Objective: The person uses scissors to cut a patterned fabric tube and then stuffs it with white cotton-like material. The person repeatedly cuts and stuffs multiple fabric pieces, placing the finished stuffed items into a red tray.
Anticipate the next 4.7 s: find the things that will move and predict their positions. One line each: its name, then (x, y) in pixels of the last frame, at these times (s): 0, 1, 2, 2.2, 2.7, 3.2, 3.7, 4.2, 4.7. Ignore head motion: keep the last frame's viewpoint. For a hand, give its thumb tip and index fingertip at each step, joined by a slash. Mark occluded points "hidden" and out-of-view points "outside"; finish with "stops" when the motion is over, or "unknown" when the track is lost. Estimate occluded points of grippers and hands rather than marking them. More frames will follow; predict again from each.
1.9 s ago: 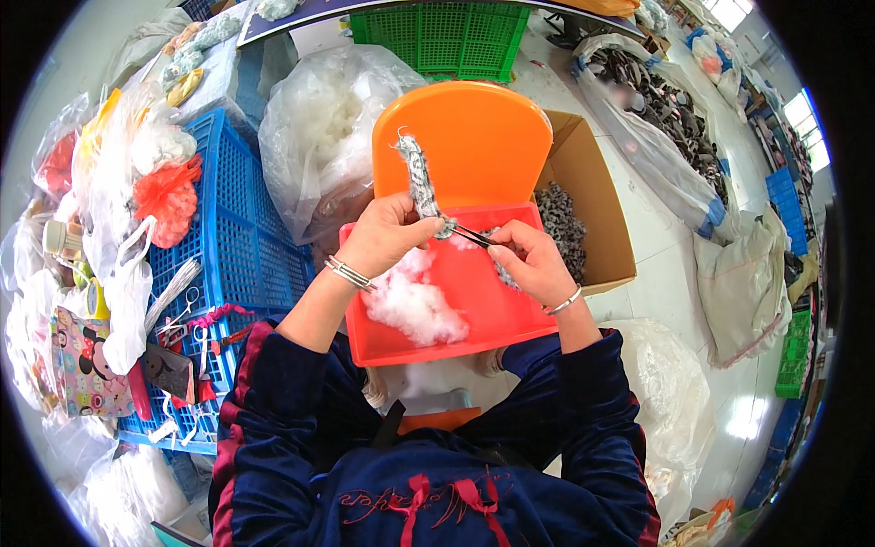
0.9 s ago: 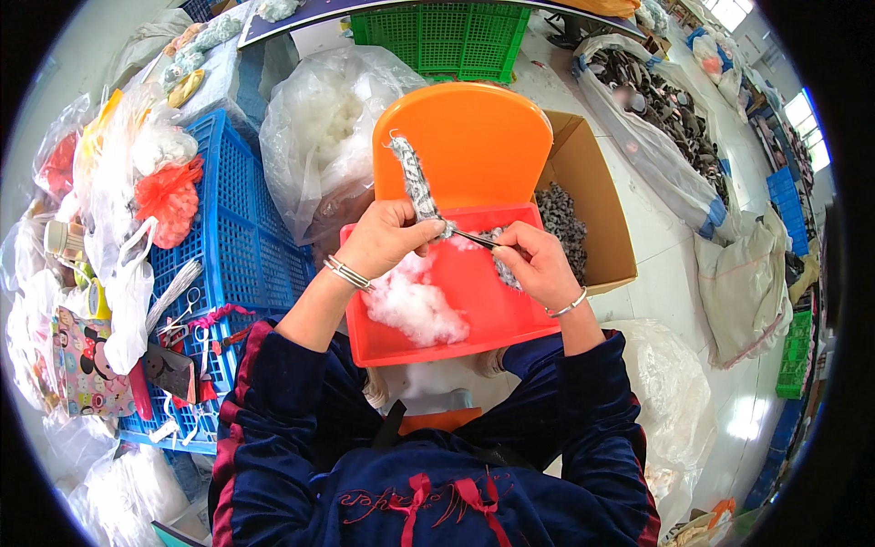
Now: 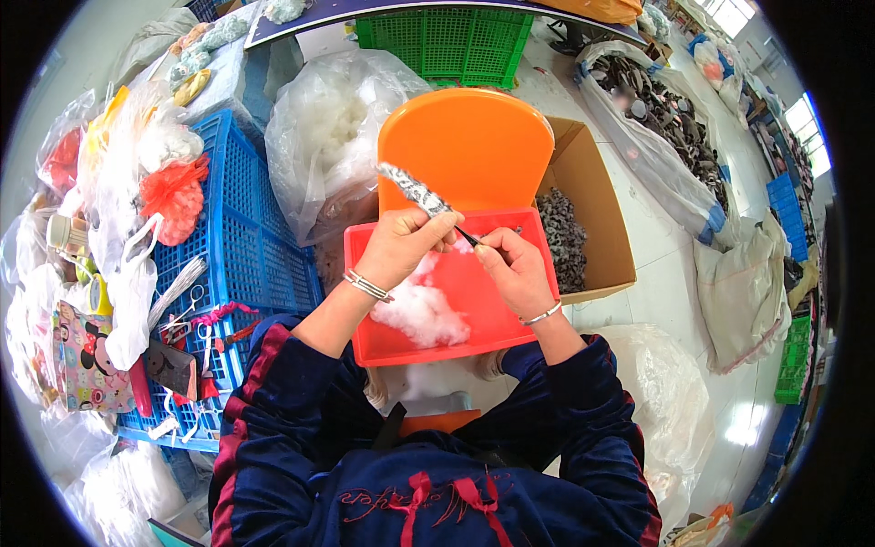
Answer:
metal tweezers: (469, 238) (474, 235) (436, 243) (490, 222) (506, 224) (493, 215) (484, 232) (487, 231) (482, 237)
grey patterned fabric tube: (418, 193) (429, 183) (410, 185) (431, 216) (445, 211) (430, 195) (437, 207) (413, 182) (407, 188)
left hand: (450, 218)/(457, 226) (453, 207)/(451, 220) (423, 209)/(418, 223) (442, 244)/(433, 256) (458, 235)/(461, 245) (444, 216)/(451, 220) (445, 235)/(453, 235) (431, 200)/(433, 214) (435, 209)/(435, 215)
right hand: (480, 252)/(482, 255) (481, 248)/(482, 249) (446, 260)/(445, 250) (477, 252)/(475, 249) (487, 255)/(488, 238) (494, 240)/(489, 236) (498, 245)/(503, 236) (505, 246)/(511, 247) (498, 252)/(504, 251)

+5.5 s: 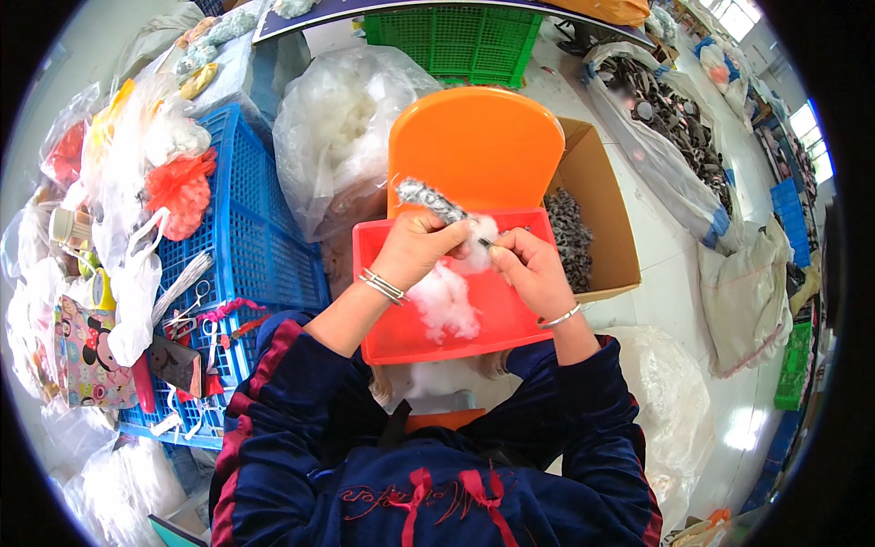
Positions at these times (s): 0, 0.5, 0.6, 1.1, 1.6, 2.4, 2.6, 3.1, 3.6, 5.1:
metal tweezers: (487, 243) (496, 232) (495, 231) (491, 245) (495, 239) (502, 230) (504, 228) (500, 205) (582, 180) (617, 190)
grey patterned fabric tube: (433, 202) (421, 192) (420, 191) (436, 210) (450, 219) (457, 222) (434, 203) (486, 254) (516, 233) (552, 244)
left hand: (463, 224)/(466, 227) (455, 209)/(460, 208) (452, 207)/(457, 206) (470, 226)/(475, 231) (476, 230)/(476, 238) (469, 222)/(473, 236) (445, 198)/(454, 220) (494, 251)/(489, 276) (486, 268)/(473, 284) (512, 283)/(516, 287)
right hand: (495, 255)/(498, 259) (515, 248)/(521, 238) (513, 248)/(521, 242) (497, 250)/(502, 254) (492, 251)/(497, 254) (484, 249)/(489, 259) (518, 243)/(524, 254) (491, 233)/(488, 239) (556, 199)/(553, 207) (588, 202)/(583, 207)

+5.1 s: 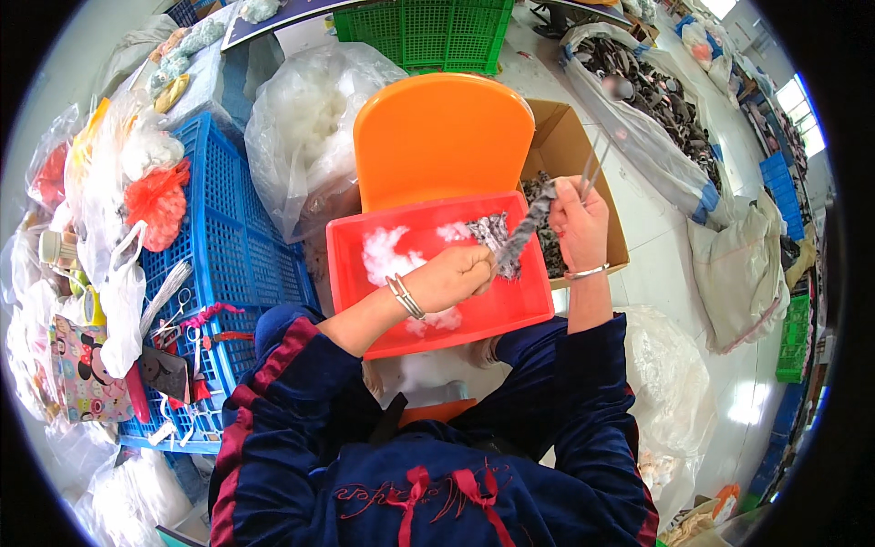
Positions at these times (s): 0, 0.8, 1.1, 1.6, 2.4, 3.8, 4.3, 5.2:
metal tweezers: (592, 167) (556, 169) (589, 161) (494, 204) (490, 204) (480, 186) (455, 218) (455, 221)
grey patterned fabric tube: (526, 227) (504, 227) (522, 216) hidden hidden hidden hidden hidden
grey patterned fabric tube: hidden hidden hidden hidden (471, 239) (415, 166) (399, 164) (407, 185)
left hand: (487, 269)/(494, 274) (490, 263)/(479, 283) (475, 248)/(464, 272) (433, 222)/(434, 229) (450, 253)/(451, 239) (423, 212)/(429, 216) (411, 196)/(418, 198) (419, 201)/(410, 217)
right hand: (562, 181)/(557, 187) (526, 189)/(524, 195) (566, 173)/(560, 178) (499, 220)/(505, 221) (487, 238)/(482, 236) (499, 209)/(494, 217) (477, 235)/(479, 235) (479, 236)/(485, 238)

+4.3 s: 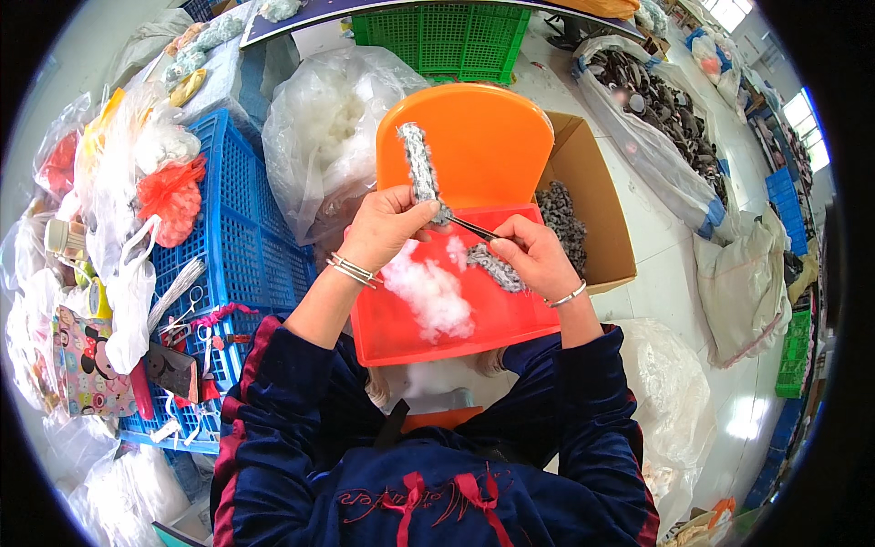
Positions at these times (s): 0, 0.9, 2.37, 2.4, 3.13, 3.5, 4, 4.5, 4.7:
metal tweezers: (474, 228) (475, 231) (468, 233) (468, 230) (407, 280) (461, 243) (510, 218) (508, 209) (475, 252)
grey patterned fabric tube: (422, 172) (430, 193) (427, 173) (426, 170) (356, 149) (384, 165) (446, 250) (453, 236) (385, 183)
clump of white cotton stuffing: (431, 291) (431, 291) (431, 291) (431, 291) (417, 289) (435, 271) (485, 261) (488, 251) (465, 267)
left hand: (434, 205)/(440, 207) (441, 210)/(431, 225) (458, 209)/(465, 217) (458, 210)/(465, 217) (390, 156)/(398, 168) (406, 184)/(410, 200) (452, 284)/(433, 296) (465, 267)/(460, 281) (404, 212)/(412, 231)
right hand: (496, 245)/(498, 246) (499, 246)/(504, 249) (472, 245)/(472, 251) (473, 244)/(474, 250) (416, 297)/(433, 275) (478, 266)/(458, 251) (504, 251)/(490, 225) (494, 238)/(499, 228) (479, 268)/(486, 250)

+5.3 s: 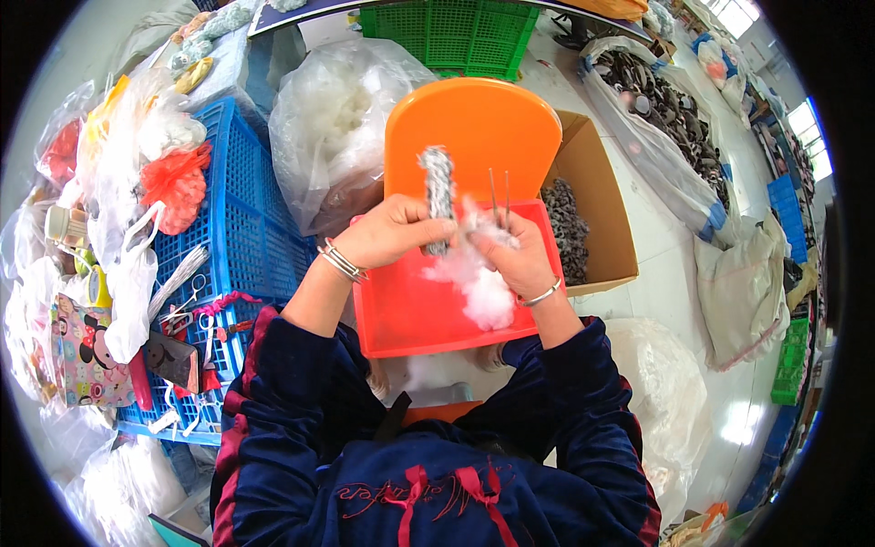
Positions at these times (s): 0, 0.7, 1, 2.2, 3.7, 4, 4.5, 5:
metal tweezers: (500, 201) (527, 184) (506, 185) (484, 225) hidden (488, 233) hidden hidden
grey patterned fabric tube: (439, 197) (456, 206) (434, 179) (449, 197) (432, 191) (433, 200) (464, 210) (458, 215)
left hand: (449, 228)/(451, 244) (471, 236)/(467, 249) (450, 209)/(449, 227) (446, 230)/(442, 234) (468, 219)/(470, 232) (459, 209)/(464, 211) (455, 203)/(460, 206) (467, 214)/(470, 226)
right hand: (472, 238)/(472, 221) (514, 202)/(500, 204) (523, 213)/(518, 220) (501, 239)/(505, 233) (494, 247)/(497, 248) (493, 245)/(497, 245) (495, 242)/(497, 239) (487, 247)/(486, 242)

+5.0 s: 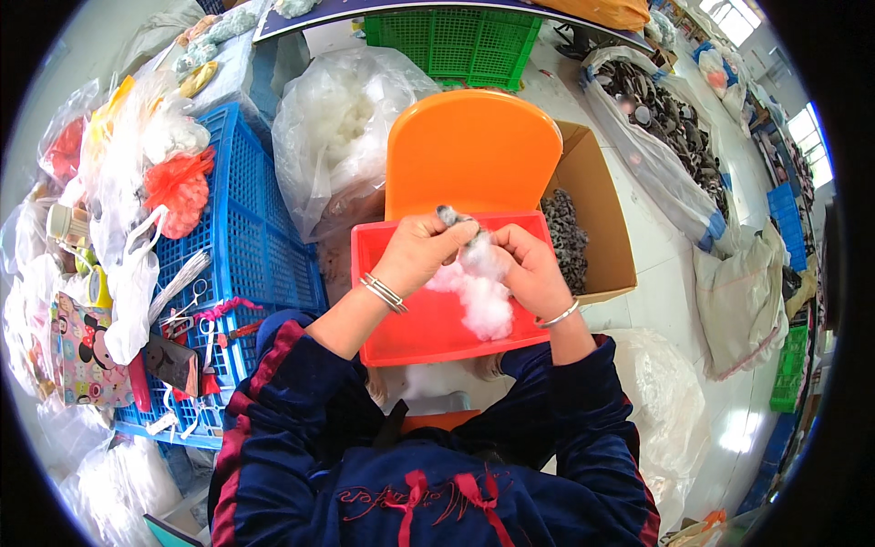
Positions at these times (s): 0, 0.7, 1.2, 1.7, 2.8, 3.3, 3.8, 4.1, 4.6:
metal tweezers: hidden (510, 211) (607, 180) (588, 185) (636, 190) (518, 216) (487, 238) (502, 232) (510, 228)
grey patterned fabric tube: (458, 226) (487, 260) (547, 234) (531, 237) (569, 209) hidden hidden hidden hidden
grey patterned fabric tube: (510, 270) (510, 270) (510, 270) (510, 270) (510, 270) (510, 270) (489, 271) (499, 265) (502, 255)
left hand: (467, 225)/(470, 237) (491, 263)/(485, 285) (483, 296)/(474, 303) (511, 267)/(516, 274) (494, 264)/(481, 283) (456, 288)/(454, 268) (450, 305)/(448, 291) (451, 303)/(449, 289) (487, 249)/(477, 260)
right hand: (486, 258)/(485, 253) (495, 236)/(496, 242) (576, 193)/(574, 205) (560, 201)/(559, 208) (604, 196)/(601, 199) (522, 233)/(528, 238) (488, 268)/(494, 265) (506, 261)/(512, 259) (509, 263)/(513, 257)

